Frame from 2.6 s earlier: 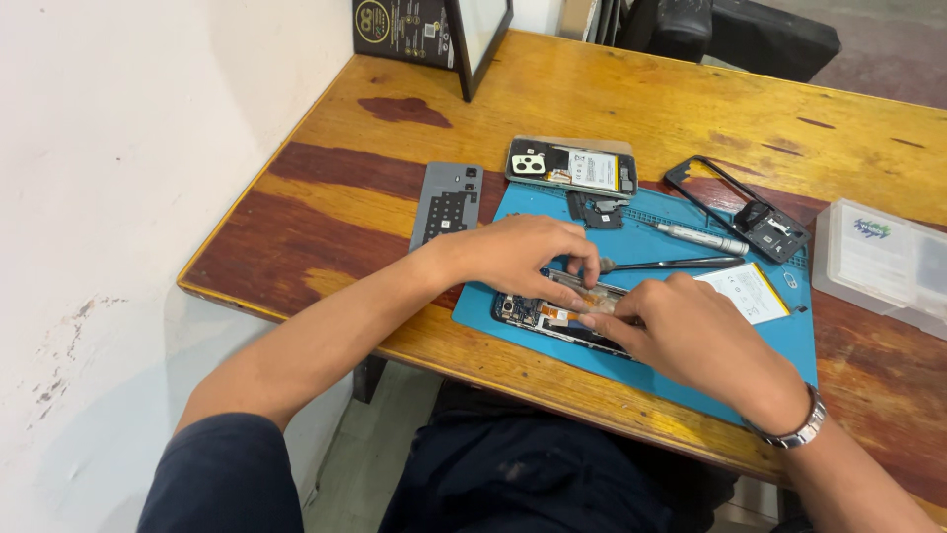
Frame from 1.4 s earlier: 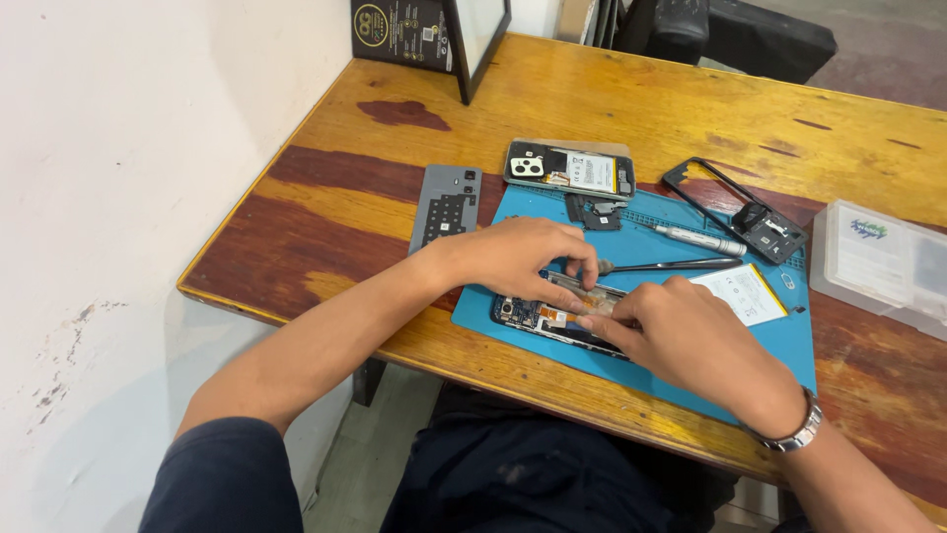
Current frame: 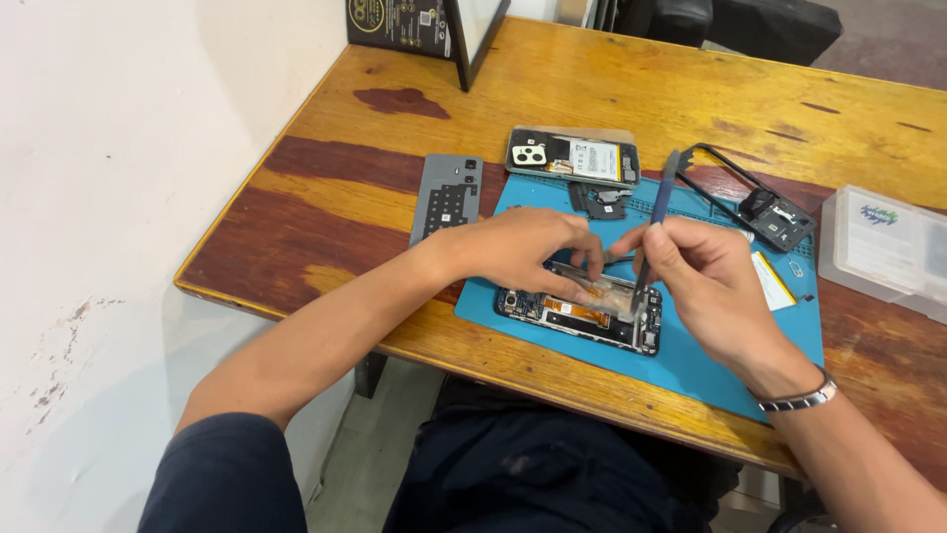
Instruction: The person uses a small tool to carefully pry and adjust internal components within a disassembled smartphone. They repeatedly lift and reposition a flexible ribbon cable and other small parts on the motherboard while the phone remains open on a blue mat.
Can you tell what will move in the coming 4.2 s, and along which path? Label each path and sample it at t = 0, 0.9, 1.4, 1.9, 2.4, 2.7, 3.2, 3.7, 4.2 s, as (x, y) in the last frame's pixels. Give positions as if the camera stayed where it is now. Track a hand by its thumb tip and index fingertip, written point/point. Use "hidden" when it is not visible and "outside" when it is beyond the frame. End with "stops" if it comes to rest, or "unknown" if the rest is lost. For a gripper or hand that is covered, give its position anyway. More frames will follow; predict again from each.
flat metal pry tool: (653, 237) (644, 347) (631, 382) (667, 297) (671, 302) (662, 301) (662, 301) (640, 305) (600, 319)
translucent plastic film: (610, 298) (596, 280) (602, 283) (601, 279) (603, 280) (605, 279) (607, 279) (605, 279) (591, 277)
right hand: (646, 236)/(618, 252) (643, 329)/(617, 313) (601, 379)/(604, 368) (665, 307)/(655, 305) (651, 314)/(674, 305) (640, 311)/(678, 301) (637, 313)/(695, 309) (618, 315)/(640, 305) (602, 325)/(563, 294)

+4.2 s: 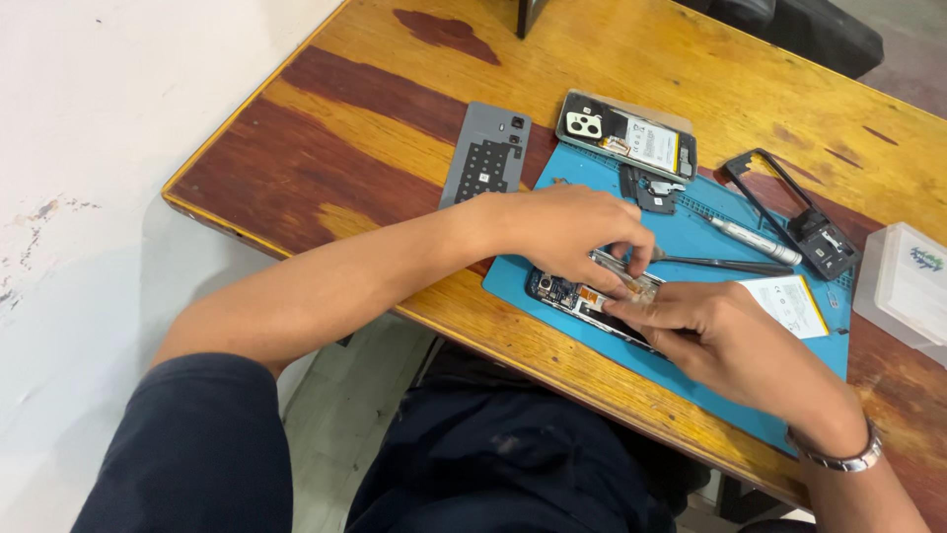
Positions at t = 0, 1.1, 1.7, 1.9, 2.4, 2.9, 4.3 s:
right hand: (639, 341)/(604, 300) (639, 340)/(599, 304) (641, 345)/(597, 309) (637, 339)/(600, 309) (642, 346)/(593, 308) (632, 346)/(595, 311) (646, 352)/(596, 318)

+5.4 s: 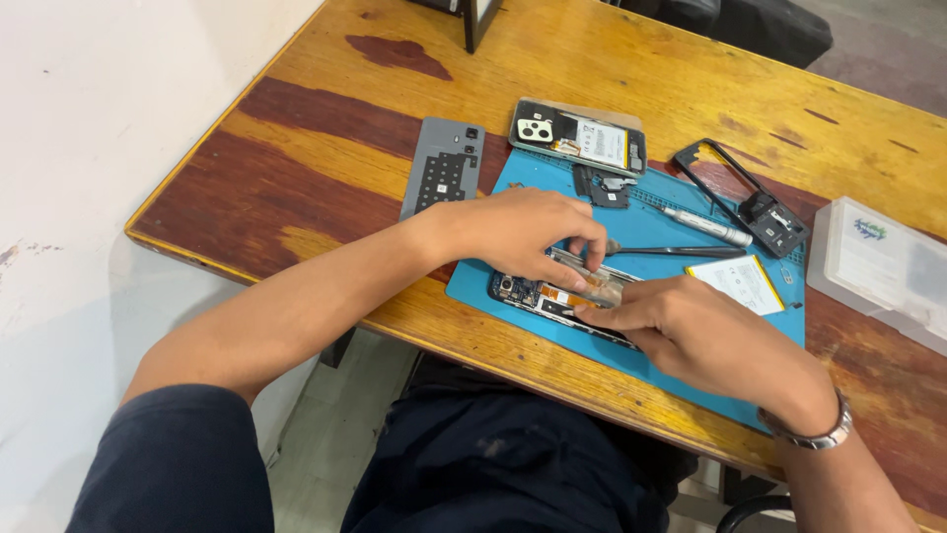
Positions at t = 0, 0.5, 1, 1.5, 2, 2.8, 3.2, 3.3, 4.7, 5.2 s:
right hand: (622, 343)/(565, 312) (625, 344)/(560, 312) (615, 345)/(558, 316) (614, 339)/(559, 309) (611, 341)/(554, 310) (609, 340)/(554, 307) (612, 341)/(558, 310) (611, 341)/(557, 310) (605, 339)/(560, 310) (602, 333)/(555, 304)

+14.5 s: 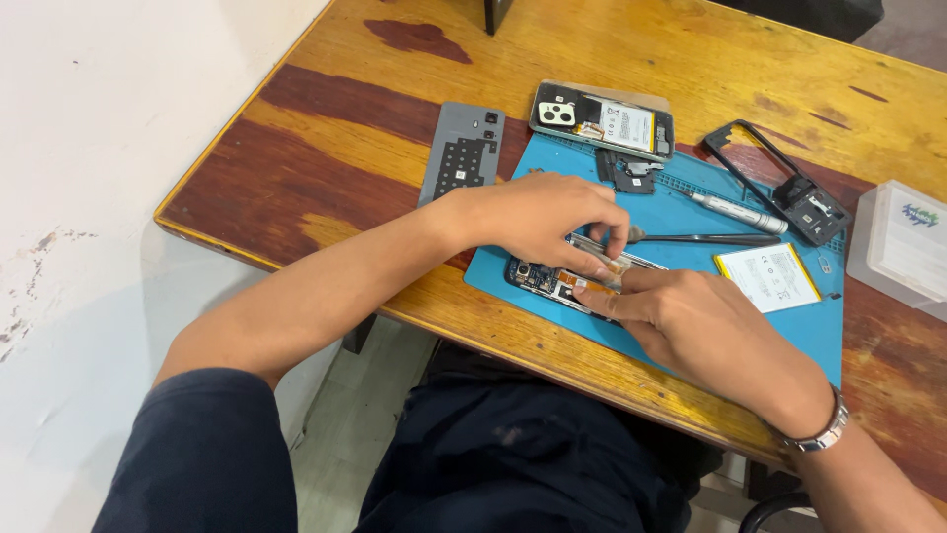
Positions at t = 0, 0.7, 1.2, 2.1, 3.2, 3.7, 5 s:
flat metal pry tool: hidden hidden hidden (581, 321) (592, 323) (608, 321) (674, 299)
translucent plastic film: (616, 268) (596, 266) (599, 280) (603, 285) (600, 280) (605, 285) (613, 292)
left hand: (599, 279)/(611, 254) (590, 283)/(596, 252) (591, 287)/(598, 257) (587, 290)/(591, 263) stops
right hand: (620, 323)/(577, 296) (627, 323)/(571, 298) (618, 322)/(576, 300) (609, 331)/(577, 316) (586, 335)/(572, 311) (590, 330)/(584, 317) (658, 313)/(656, 315)

